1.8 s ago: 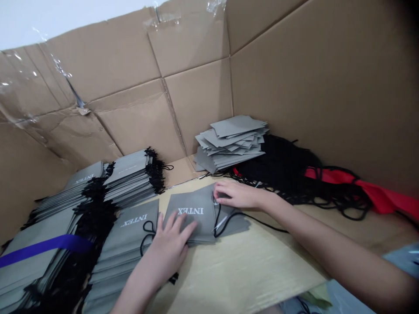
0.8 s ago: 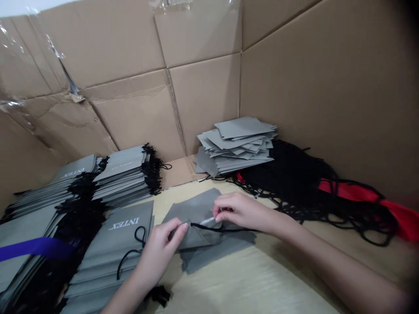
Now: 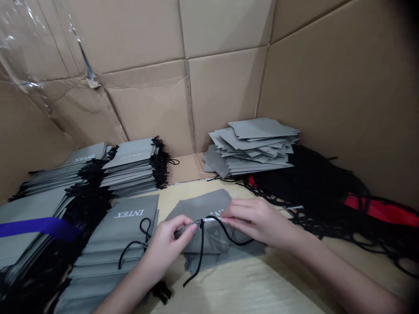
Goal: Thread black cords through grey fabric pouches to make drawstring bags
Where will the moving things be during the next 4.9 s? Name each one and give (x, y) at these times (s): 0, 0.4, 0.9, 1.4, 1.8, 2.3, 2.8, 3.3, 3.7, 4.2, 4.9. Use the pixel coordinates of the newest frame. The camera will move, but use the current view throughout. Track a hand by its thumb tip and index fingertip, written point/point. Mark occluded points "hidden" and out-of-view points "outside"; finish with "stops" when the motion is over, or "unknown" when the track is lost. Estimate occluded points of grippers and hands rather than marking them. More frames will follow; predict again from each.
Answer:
grey fabric pouch: (200, 239) (197, 239) (197, 239) (197, 239) (197, 237) (195, 237) (196, 237) (191, 235) (192, 235) (172, 214) (178, 219)
black cord: (226, 234) (224, 235) (223, 239) (223, 238) (221, 237) (220, 236) (222, 239) (218, 233) (217, 232) (211, 239) (207, 239)
white threading rod: (252, 214) (251, 213) (252, 217) (252, 216) (252, 218) (254, 218) (257, 220) (251, 222) (246, 223) (254, 221) (207, 233)
left hand: (195, 225)/(193, 233) (193, 224)/(192, 232) (194, 224)/(193, 231) (193, 225)/(192, 234) (192, 224)/(192, 231) (192, 223)/(191, 231) (195, 228)/(197, 234) (188, 227)/(183, 228) (190, 228)/(192, 230) (186, 230)/(189, 236) (191, 227)/(192, 229)
right hand: (225, 221)/(223, 224) (228, 223)/(231, 228) (228, 224)/(230, 228) (228, 224)/(229, 229) (227, 224)/(228, 229) (225, 222)/(230, 228) (224, 227)/(232, 234) (221, 225)/(223, 229) (221, 224)/(220, 228) (226, 227)/(228, 234) (214, 232)/(219, 242)

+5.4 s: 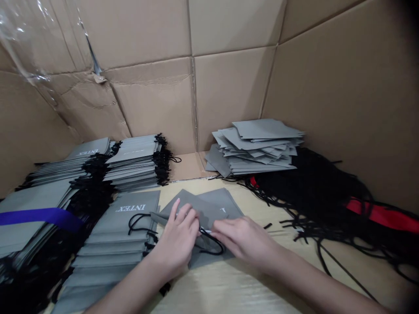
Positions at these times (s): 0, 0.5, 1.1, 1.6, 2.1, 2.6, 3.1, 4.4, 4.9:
grey fabric pouch: (187, 218) (183, 209) (180, 207) (179, 210) (177, 226) (185, 216) (188, 216) (185, 222) (185, 219)
black cord: (213, 240) (204, 234) (203, 234) (201, 229) (202, 231) (204, 240) (209, 250) (205, 240) (208, 241)
left hand: (196, 229)/(199, 228) (189, 221)/(189, 226) (187, 221)/(187, 226) (183, 220)/(187, 225) (183, 220)/(186, 229) (190, 224)/(189, 237) (195, 231)/(196, 243) (191, 226)/(193, 234) (197, 231)/(196, 231)
right hand: (214, 233)/(221, 242) (212, 229)/(215, 235) (209, 227)/(212, 240) (208, 229)/(214, 240) (211, 230)/(209, 239) (212, 232)/(210, 240) (211, 239)/(208, 237) (213, 235)/(220, 244) (211, 232)/(209, 242)

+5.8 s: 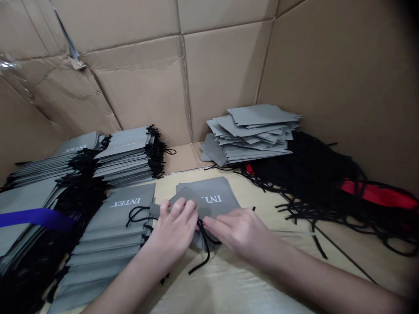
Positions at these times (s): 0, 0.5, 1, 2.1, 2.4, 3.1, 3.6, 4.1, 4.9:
grey fabric pouch: (180, 211) (182, 220) (175, 217) (171, 219) (169, 220) (169, 211) (170, 216) (171, 199) (173, 209)
black cord: (206, 234) (207, 230) (205, 239) (209, 240) (206, 236) (205, 236) (204, 244) (213, 227) (215, 227)
white threading rod: hidden hidden (205, 228) (202, 222) (196, 220) (199, 209) (203, 216) (209, 199) (206, 198)
left hand: (191, 218)/(195, 218) (187, 212)/(191, 220) (187, 220)/(189, 227) (190, 218)/(188, 224) (191, 216)/(188, 222) (179, 209)/(182, 214) (187, 214)/(189, 220) (139, 189)/(140, 185) (148, 191)/(149, 194)
right hand: (211, 226)/(205, 226) (208, 220)/(204, 221) (214, 225)/(215, 229) (218, 218)/(214, 225) (212, 216)/(212, 226) (223, 211)/(204, 211) (221, 217)/(204, 220) (216, 197)/(212, 205) (237, 205)/(208, 199)

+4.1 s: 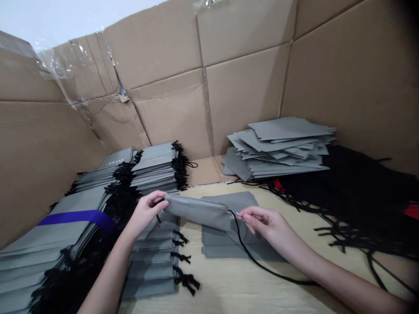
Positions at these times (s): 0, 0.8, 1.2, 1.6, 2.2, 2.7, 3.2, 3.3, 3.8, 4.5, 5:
grey fabric pouch: (198, 212) (200, 222) (196, 217) (198, 220) (204, 222) (209, 225) (210, 223) (210, 222) (213, 220) (215, 222) (215, 226)
black cord: (242, 244) (244, 245) (243, 243) (247, 241) (254, 245) (256, 250) (258, 253) (258, 253) (261, 252) (256, 248) (262, 247)
white threading rod: (236, 215) (232, 214) (234, 216) (236, 213) (235, 215) hidden hidden hidden (180, 202) (181, 204) (180, 212)
left hand: (170, 200)/(169, 196) (178, 203)/(178, 206) (174, 200)/(176, 201) (174, 202)/(177, 204) (182, 204)/(185, 205) (187, 207)/(190, 208) (186, 205)/(190, 205) (183, 203)/(189, 202) (180, 200)/(182, 200) (181, 205)/(180, 205) (179, 214)/(179, 217)
right hand: (243, 214)/(239, 221) (266, 224)/(235, 214) (251, 218)/(233, 214) (255, 212)/(241, 213) (246, 216)/(241, 221) (234, 219)/(241, 226) (243, 223)/(246, 225) (245, 223)/(248, 224) (247, 222)/(251, 223) (244, 217)/(255, 221) (244, 222)/(248, 223)

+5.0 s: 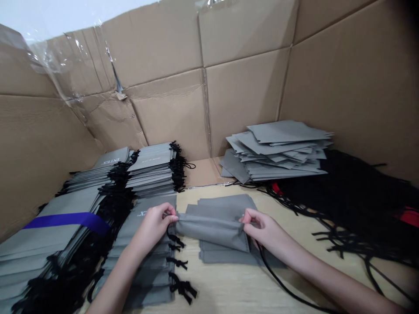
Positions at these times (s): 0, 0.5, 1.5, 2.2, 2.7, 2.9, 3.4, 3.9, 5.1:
grey fabric pouch: (213, 230) (213, 227) (214, 224) (216, 222) (214, 223) (213, 225) (219, 238) (217, 230) (226, 231)
black cord: (261, 253) (262, 250) (263, 249) (267, 251) (264, 247) (263, 246) (267, 244) (266, 238) (264, 228)
white threading rod: (177, 215) (174, 213) (174, 211) (177, 203) (178, 204) (175, 204) (177, 203) (180, 198) (187, 203)
left hand: (176, 217)/(176, 220) (176, 205)/(176, 212) (168, 200)/(171, 211) (158, 198)/(156, 206) (175, 204)/(176, 198) (176, 204)/(174, 208) (149, 206)/(151, 226) (176, 205)/(177, 199) (170, 202)/(168, 204)
right hand: (242, 226)/(247, 227) (245, 221)/(249, 222) (245, 218)/(249, 219) (245, 214)/(251, 219) (243, 213)/(251, 220) (241, 215)/(249, 222) (246, 210)/(254, 222) (245, 208)/(252, 217) (246, 207)/(254, 214)

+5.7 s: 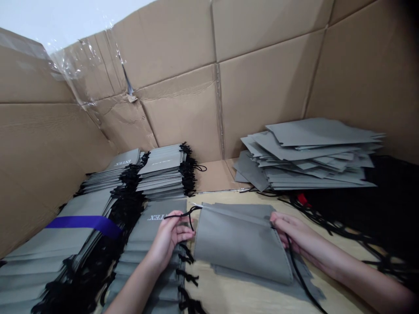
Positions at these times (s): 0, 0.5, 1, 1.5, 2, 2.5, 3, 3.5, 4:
grey fabric pouch: (239, 242) (244, 245) (241, 246) (241, 243) (241, 242) (239, 237) (239, 250) (236, 257) (237, 262)
black cord: (291, 253) (292, 250) (291, 252) (294, 253) (296, 256) (297, 255) (193, 213) (292, 257) (294, 261)
white threading rod: (199, 207) (198, 213) (199, 212) (201, 206) (200, 204) (200, 196) (197, 199) (194, 207) (191, 216)
left hand: (184, 214)/(182, 214) (177, 211)/(178, 213) (174, 210)/(175, 213) (186, 213)/(183, 216) (186, 212)/(188, 203) (193, 227)/(199, 227) (195, 230)/(202, 243) (172, 207)/(178, 206) (161, 208)/(162, 211)
right hand: (268, 219)/(276, 227) (267, 218)/(278, 229) (267, 220)/(278, 230) (269, 218)/(282, 230) (270, 217)/(282, 228) (269, 219)/(277, 223) (269, 222)/(274, 226) (266, 222)/(276, 234) (265, 224)/(275, 238)

